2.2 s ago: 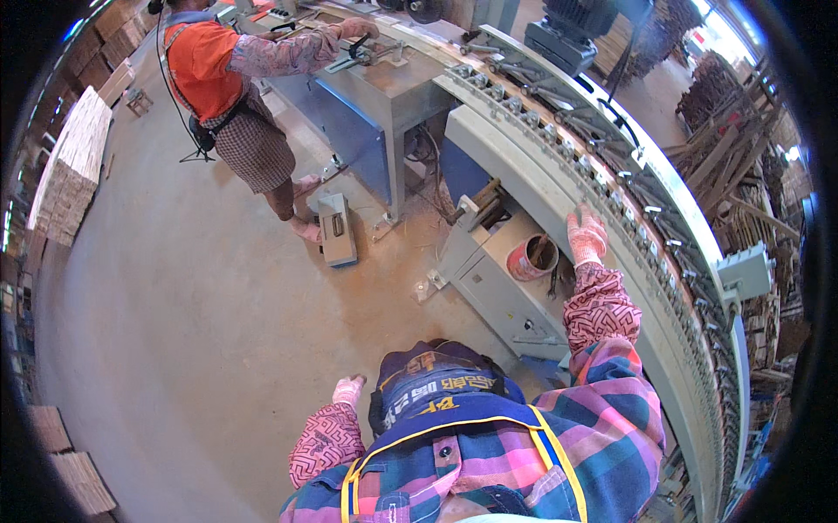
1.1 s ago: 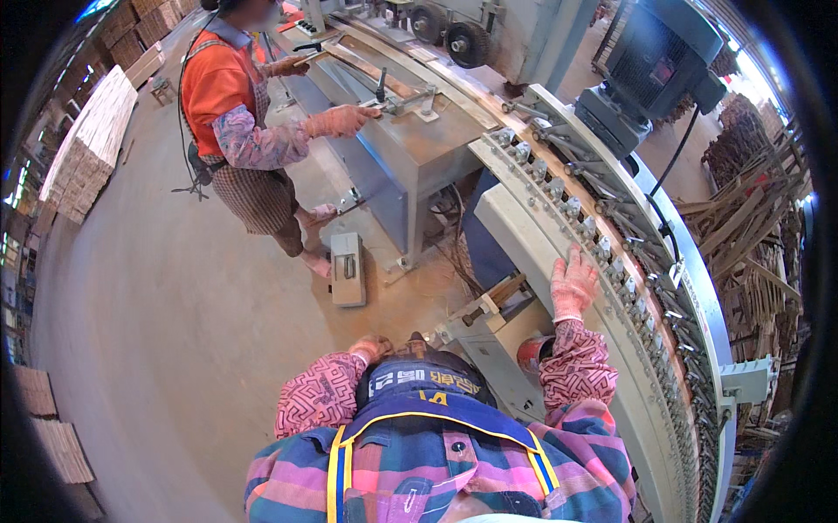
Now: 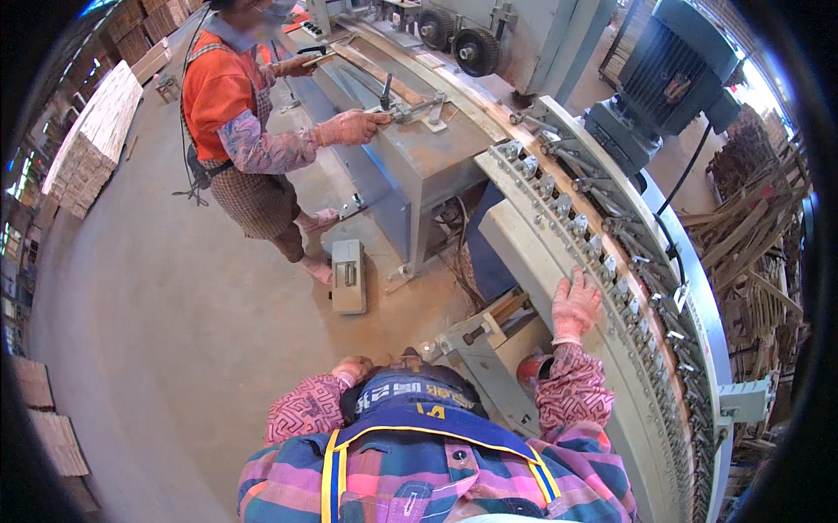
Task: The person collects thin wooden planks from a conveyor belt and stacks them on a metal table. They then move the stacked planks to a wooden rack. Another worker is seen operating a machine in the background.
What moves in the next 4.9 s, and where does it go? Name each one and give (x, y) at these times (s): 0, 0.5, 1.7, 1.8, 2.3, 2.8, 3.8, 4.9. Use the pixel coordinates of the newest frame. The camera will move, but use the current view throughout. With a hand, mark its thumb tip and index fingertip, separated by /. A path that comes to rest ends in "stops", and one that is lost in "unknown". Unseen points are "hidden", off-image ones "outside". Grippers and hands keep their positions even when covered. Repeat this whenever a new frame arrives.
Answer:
short brown wooden plank: (376, 72) (376, 72) (376, 72) (376, 72) (376, 72) (376, 72) (356, 72) (456, 131)
left hand: (372, 364)/(371, 364) (410, 110)/(415, 99) (422, 80)/(426, 74) (423, 82)/(427, 75) (472, 211)/(491, 203) (491, 353)/(513, 344) (330, 221)/(337, 207) (457, 138)/(473, 113)
right hand: (564, 283)/(579, 268) (569, 301)/(584, 283) (569, 306)/(585, 292) (569, 303)/(585, 286) (565, 307)/(584, 295) (598, 298)/(612, 288) (404, 105)/(416, 92) (548, 203)/(555, 175)

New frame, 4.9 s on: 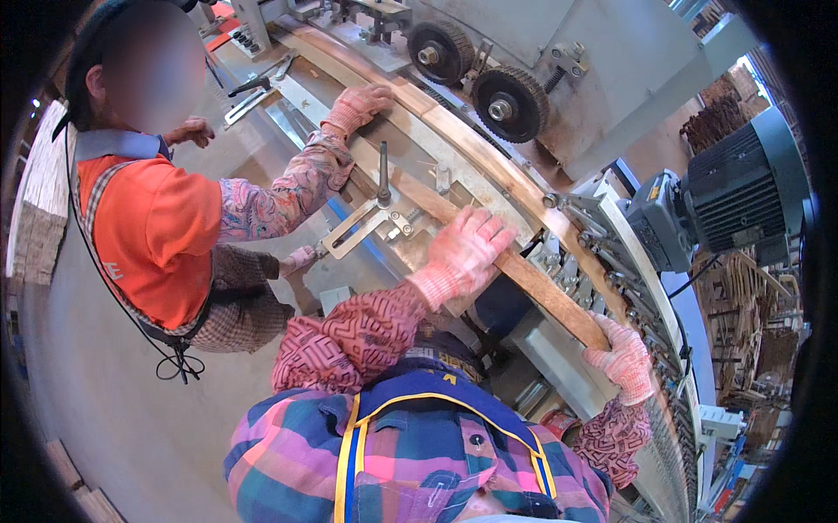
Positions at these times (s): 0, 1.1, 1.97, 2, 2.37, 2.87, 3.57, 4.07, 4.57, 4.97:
short brown wooden plank: (487, 246) (615, 291) (621, 36) (605, 30) (522, 12) (485, 6) (519, 36) (563, 338) (562, 374) (563, 401)
left hand: (492, 262)/(513, 231) (587, 310)/(628, 265) (467, 261)/(471, 226) (446, 241)/(443, 205) (322, 212)/(302, 184) (346, 257)/(334, 226) (398, 268)/(397, 240) (433, 331)/(441, 300) (444, 377)/(466, 339) (451, 408)/(470, 376)
right hand: (587, 354)/(595, 313) (778, 382)/(799, 318) unknown

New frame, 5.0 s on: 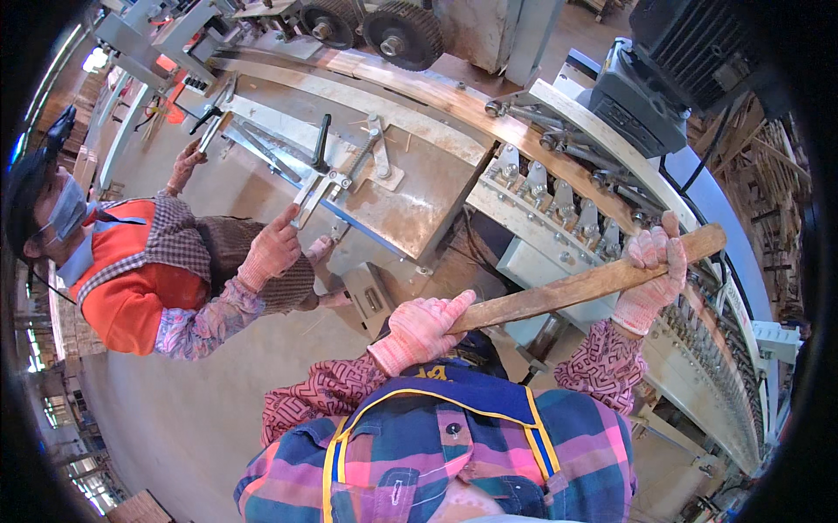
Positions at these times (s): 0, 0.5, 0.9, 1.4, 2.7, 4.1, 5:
short brown wooden plank: (579, 286) (564, 305) (563, 307) (516, 323) (497, 318) (547, 304) (428, 247)
left hand: (461, 334)/(468, 292) (438, 314)/(450, 276) (441, 319)/(452, 287) (401, 323)/(410, 305) (387, 331)/(396, 311) (476, 369)/(488, 343) (514, 309)/(524, 274)
right hand: (679, 246)/(670, 208) (665, 293)/(670, 256) (629, 299)/(644, 260) (583, 321)/(590, 286) (550, 308)/(559, 273) (688, 316)/(681, 287) (552, 361)/(529, 348)

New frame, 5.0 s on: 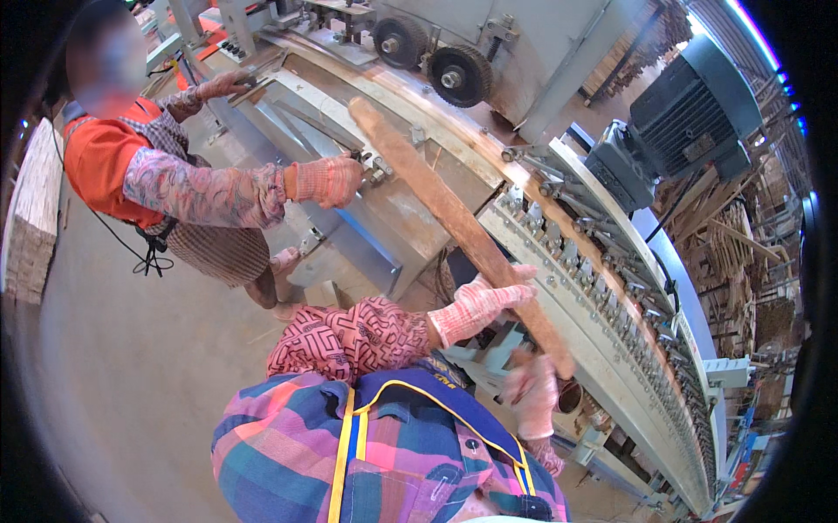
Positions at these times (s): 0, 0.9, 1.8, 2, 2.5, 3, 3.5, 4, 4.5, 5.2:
short brown wooden plank: (461, 225) (355, 127) (330, 147) (324, 152) (318, 152) (319, 170) stops
left hand: (527, 293)/(530, 273) (414, 324)/(412, 299) (376, 322)/(372, 299) (386, 326)/(384, 302) (368, 334)/(364, 314) (366, 332)/(360, 309) (393, 345)/(391, 328) (419, 385)/(411, 377) (356, 410)/(349, 403) (369, 405)/(367, 396)
right hand: (546, 361)/(517, 355) (425, 206)/(435, 164) (381, 173)/(385, 157) (374, 194)/(382, 164) (368, 175)/(370, 162) (367, 173)/(370, 157) (409, 326)/(412, 315) (424, 368)/(426, 357) (437, 431)/(439, 422) (454, 425)/(453, 421)

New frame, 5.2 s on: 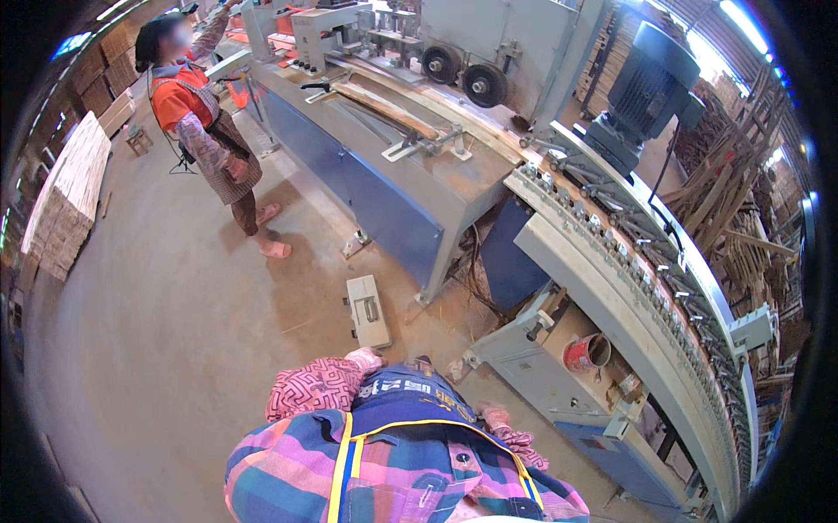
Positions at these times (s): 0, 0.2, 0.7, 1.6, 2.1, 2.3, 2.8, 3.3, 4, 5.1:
left hand: (385, 364)/(384, 359) (375, 365)/(371, 359) (382, 363)/(378, 360) (381, 369)/(385, 360) (376, 367)/(379, 367) (374, 370)/(381, 369) (387, 369)/(382, 365) (367, 373)/(379, 370) (374, 374)/(382, 370) (376, 375)/(379, 371)
right hand: (479, 415)/(477, 411) (462, 393)/(461, 388) (470, 401)/(466, 395) (454, 415)/(456, 412) (450, 424)/(450, 422) (448, 425)/(450, 424) (456, 435)/(455, 429) (454, 424)/(453, 420) (451, 433)/(449, 425) (446, 424)/(449, 421)

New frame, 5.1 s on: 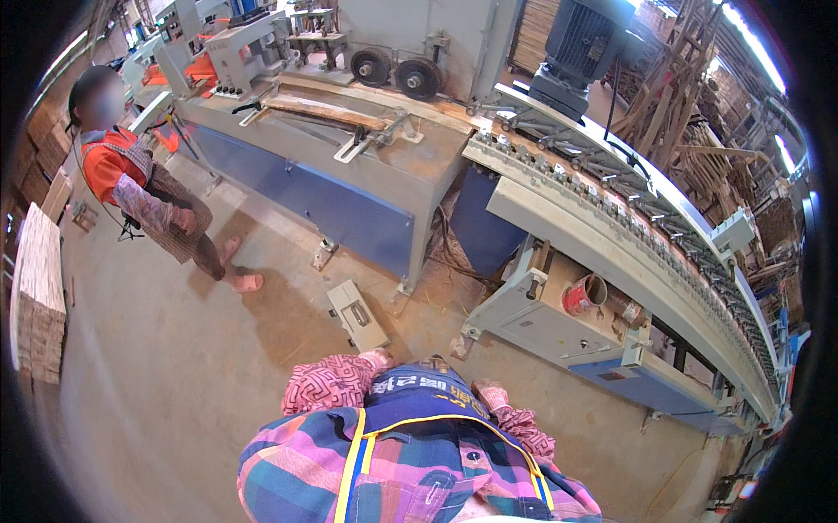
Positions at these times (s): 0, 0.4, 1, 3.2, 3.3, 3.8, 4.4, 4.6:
left hand: (396, 370)/(397, 365) (395, 363)/(396, 363) (387, 368)/(392, 367) (398, 422)/(397, 415) (416, 443)/(412, 437) (507, 496)/(503, 491) (573, 500)/(570, 501) outside/(593, 520)
right hand: (475, 393)/(476, 390) (476, 399)/(474, 397) (472, 402)/(472, 401) (465, 460)/(462, 455) (479, 491)/(482, 485) outside outside outside

